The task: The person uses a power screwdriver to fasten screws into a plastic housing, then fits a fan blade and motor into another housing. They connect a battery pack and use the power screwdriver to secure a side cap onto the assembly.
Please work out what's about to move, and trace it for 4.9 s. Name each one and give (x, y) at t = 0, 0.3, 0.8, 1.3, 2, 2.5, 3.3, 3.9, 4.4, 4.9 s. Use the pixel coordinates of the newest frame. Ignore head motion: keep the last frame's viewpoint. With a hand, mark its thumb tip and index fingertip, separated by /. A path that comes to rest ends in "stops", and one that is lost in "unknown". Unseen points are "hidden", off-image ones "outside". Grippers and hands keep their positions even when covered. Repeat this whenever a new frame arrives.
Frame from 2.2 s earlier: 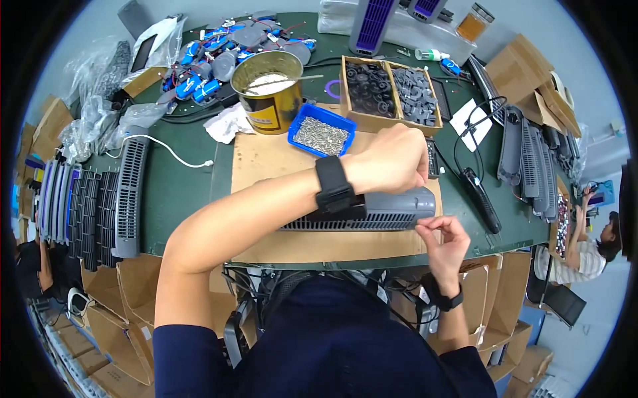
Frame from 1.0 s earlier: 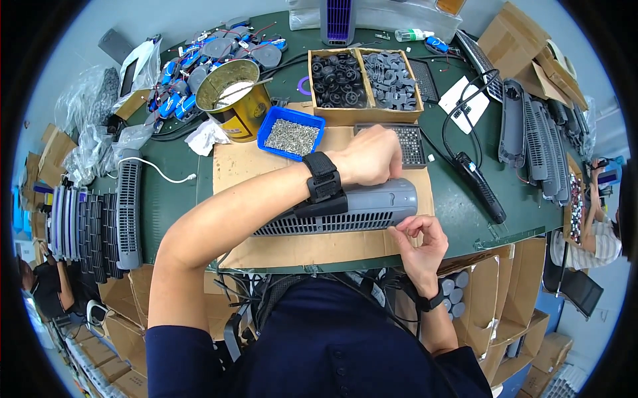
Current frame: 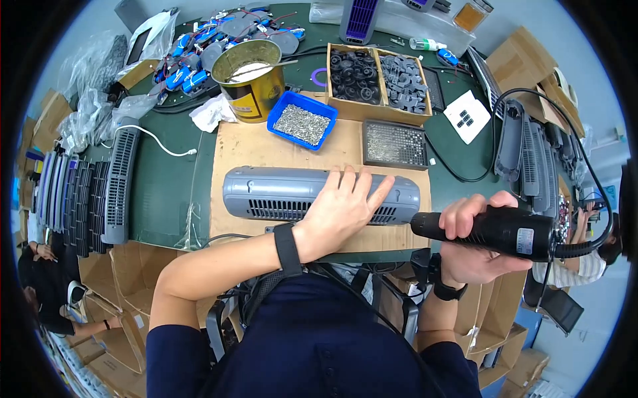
gray tower fan with purple grille: (321, 196) (324, 197) (322, 198) (320, 196) (316, 193) (305, 199) (302, 195) (308, 188) (312, 212) (315, 217)
black power screwdriver: (486, 230) (471, 223) (455, 230) (432, 235) (352, 220) (370, 221) (242, 236) (266, 221) (453, 137) (438, 162)
left hand: (359, 204)/(390, 173) (360, 204)/(391, 177) (369, 204)/(392, 181) (285, 192)/(316, 164) (294, 193)/(321, 172) (265, 222)/(282, 168) (277, 224)/(288, 181) (267, 230)/(280, 181) (295, 238)/(309, 182) (301, 240)/(315, 188)
right hand: (535, 277)/(495, 198) (516, 262)/(468, 187) (483, 254)/(439, 211) (502, 294)/(445, 192) (373, 268)/(339, 192) (458, 289)/(357, 175) (219, 245)/(241, 206) (249, 224)/(258, 194) (513, 139)/(444, 102) (492, 174)/(420, 148)

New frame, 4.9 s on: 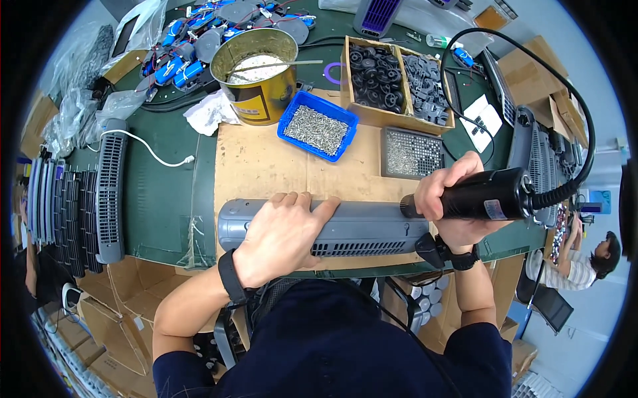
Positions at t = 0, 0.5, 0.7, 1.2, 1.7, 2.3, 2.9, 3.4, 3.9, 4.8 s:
gray tower fan with purple grille: (326, 227) (322, 228) (318, 228) (319, 228) (322, 230) (283, 231) (314, 243) (309, 241) (333, 227) (365, 217)
black power screwdriver: (471, 196) (480, 181) (445, 154) (357, 188) (370, 183) (214, 132) (214, 197) (184, 183) (489, 140) (479, 183)
left hand: (315, 255)/(330, 202) (310, 259)/(323, 195) (290, 252)/(295, 187) (293, 254)/(296, 200) (294, 256)/(297, 201) (272, 249)/(249, 187) (267, 260)/(256, 212) (266, 256)/(247, 208) (265, 257)/(260, 207) (271, 182)/(292, 175)
right hand: (523, 221)/(453, 177) (540, 205)/(459, 143) (542, 182)/(416, 101) (393, 210)/(329, 176) (448, 206)/(341, 170) (273, 76)/(207, 114) (218, 225)/(194, 194) (215, 199)/(184, 179) (479, 143)/(497, 128) (456, 220)/(447, 200)

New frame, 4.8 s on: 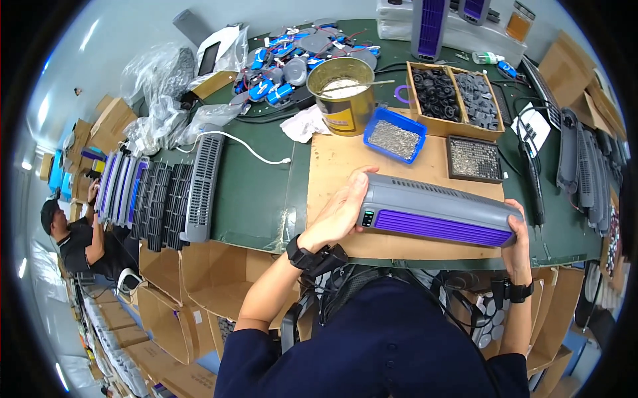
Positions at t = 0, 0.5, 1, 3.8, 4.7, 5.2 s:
gray tower fan with purple grille: (437, 211) (488, 243) (540, 349) hidden hidden hidden
gray open housing shell: hidden hidden hidden (498, 171) (411, 206) (411, 206)
black cylindrical fan blade: hidden hidden hidden (175, 200) (161, 186) (223, 194)
black cylindrical fan blade: hidden hidden hidden (185, 201) (175, 191) (241, 201)
left hand: (362, 172)/(377, 175) (435, 189)/(435, 196) (483, 279)/(494, 263) (171, 208)/(167, 204) (181, 222)/(154, 195) (250, 223)/(216, 197)
right hand: (514, 216)/(507, 201) (551, 257)/(546, 242) (560, 378)/(564, 373) (531, 208)/(523, 190) (492, 167)/(482, 155) (440, 145)/(444, 141)

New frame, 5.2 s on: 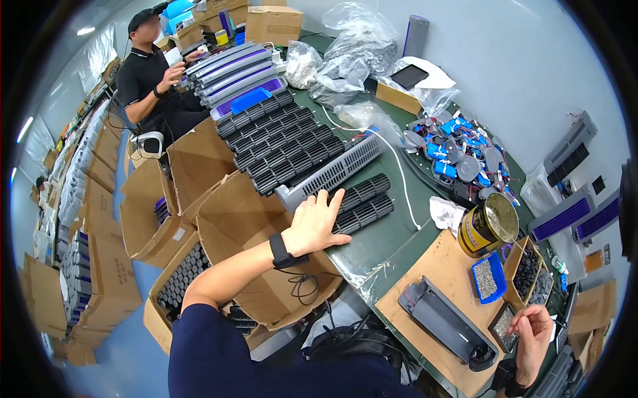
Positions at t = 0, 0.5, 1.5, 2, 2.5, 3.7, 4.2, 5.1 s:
black cylindrical fan blade: (352, 196) (355, 209) (355, 209) (355, 209) (355, 209) (355, 209) (355, 209) (286, 119)
black cylindrical fan blade: (359, 217) (364, 243) (364, 243) (364, 243) (364, 243) (364, 243) (364, 243) (295, 136)
black cylindrical fan blade: (256, 113) (264, 110) (454, 327) (442, 338) (455, 312) (406, 258) (387, 243) (325, 152)
left hand: (345, 238)/(341, 191) (255, 124)/(251, 104) (449, 309)/(449, 285) (447, 312)/(443, 285) (452, 280)/(460, 273) (386, 271)/(401, 242) (358, 261)/(359, 188) (289, 159)/(289, 124)
right hand: (522, 316)/(523, 315) (513, 328)/(515, 320) (438, 371)/(436, 347) (450, 373)/(431, 357) (467, 363)/(464, 332) (493, 312)/(488, 293) (580, 355)/(585, 334) (300, 154)/(299, 158)

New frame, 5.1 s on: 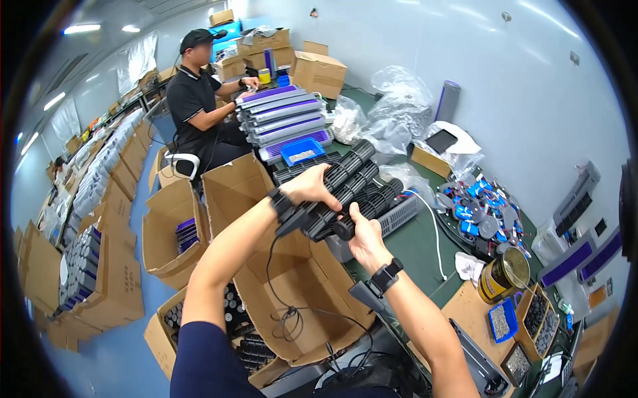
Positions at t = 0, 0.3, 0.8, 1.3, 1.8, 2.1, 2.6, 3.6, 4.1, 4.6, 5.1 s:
black cylindrical fan blade: (370, 207) (354, 198) (354, 198) hidden hidden hidden hidden hidden hidden hidden hidden
left hand: (339, 210)/(338, 178) (330, 192)/(325, 155) (349, 294)/(354, 270) (418, 168)/(415, 120) (87, 366)/(59, 303) unknown
right hand: (350, 207)/(346, 210) (346, 276)/(347, 252) (556, 352)/(559, 341) unknown

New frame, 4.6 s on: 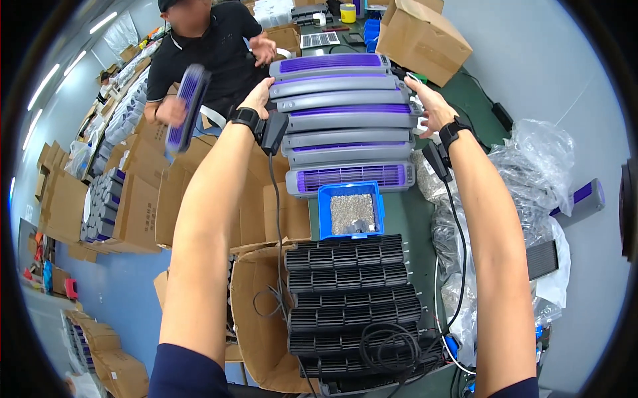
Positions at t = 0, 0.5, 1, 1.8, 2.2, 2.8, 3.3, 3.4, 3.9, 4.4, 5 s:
stack of gray and purple grille panels: (344, 101) (344, 105) (346, 103) (441, 396) outside (396, 377) (390, 396) (390, 396) (390, 396) (390, 396) hidden
gray and purple grille panel: hidden hidden hidden hidden (359, 117) (359, 117) (359, 117) (359, 117) (359, 117) (362, 115) (355, 103)
left hand: (275, 78)/(284, 88) (285, 78)/(293, 90) (286, 78)/(293, 91) (139, 321)/(220, 280) outside (340, 382)/(341, 369) (266, 395)/(261, 392) (186, 377)/(189, 354) (253, 105)/(246, 116) (306, 107)/(294, 115) (307, 93)/(307, 98)
right hand: (403, 77)/(420, 92) (387, 77)/(404, 89) (395, 75)/(408, 88) unknown

